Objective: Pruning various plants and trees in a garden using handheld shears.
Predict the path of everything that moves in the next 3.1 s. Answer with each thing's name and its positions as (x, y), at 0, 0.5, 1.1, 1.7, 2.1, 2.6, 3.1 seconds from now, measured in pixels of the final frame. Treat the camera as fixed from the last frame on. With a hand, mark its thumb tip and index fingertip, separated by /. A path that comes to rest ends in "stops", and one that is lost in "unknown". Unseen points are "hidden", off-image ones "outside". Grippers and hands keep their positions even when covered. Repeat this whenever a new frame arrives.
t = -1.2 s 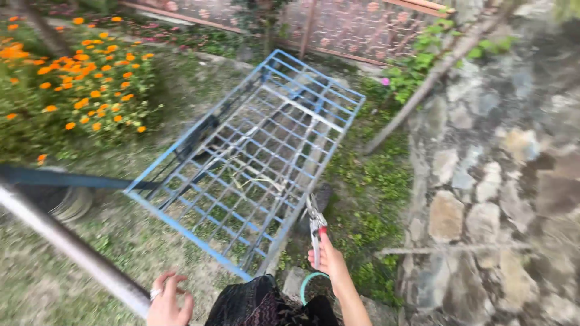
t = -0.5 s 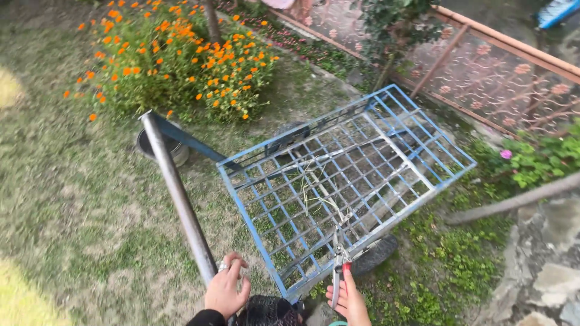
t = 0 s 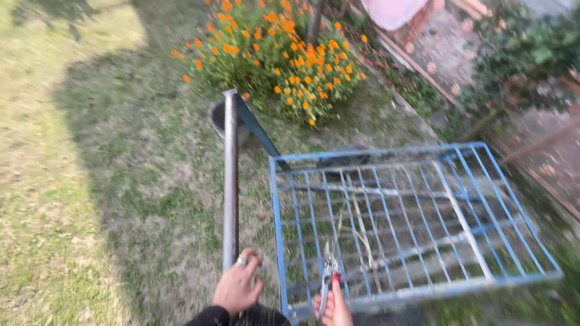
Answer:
red-handled pruning shears: (331, 269) (332, 255) (381, 250) (192, 245) (128, 216) (27, 252) outside
left hand: (257, 279)/(259, 264) (302, 298)/(301, 286) (350, 295)/(350, 272) outside/(130, 310) outside outside outside
right hand: (338, 283)/(318, 295) (340, 267)/(327, 281) (378, 274)/(364, 263) (201, 262)/(187, 267) (141, 222)/(143, 236) (43, 253)/(53, 271) outside

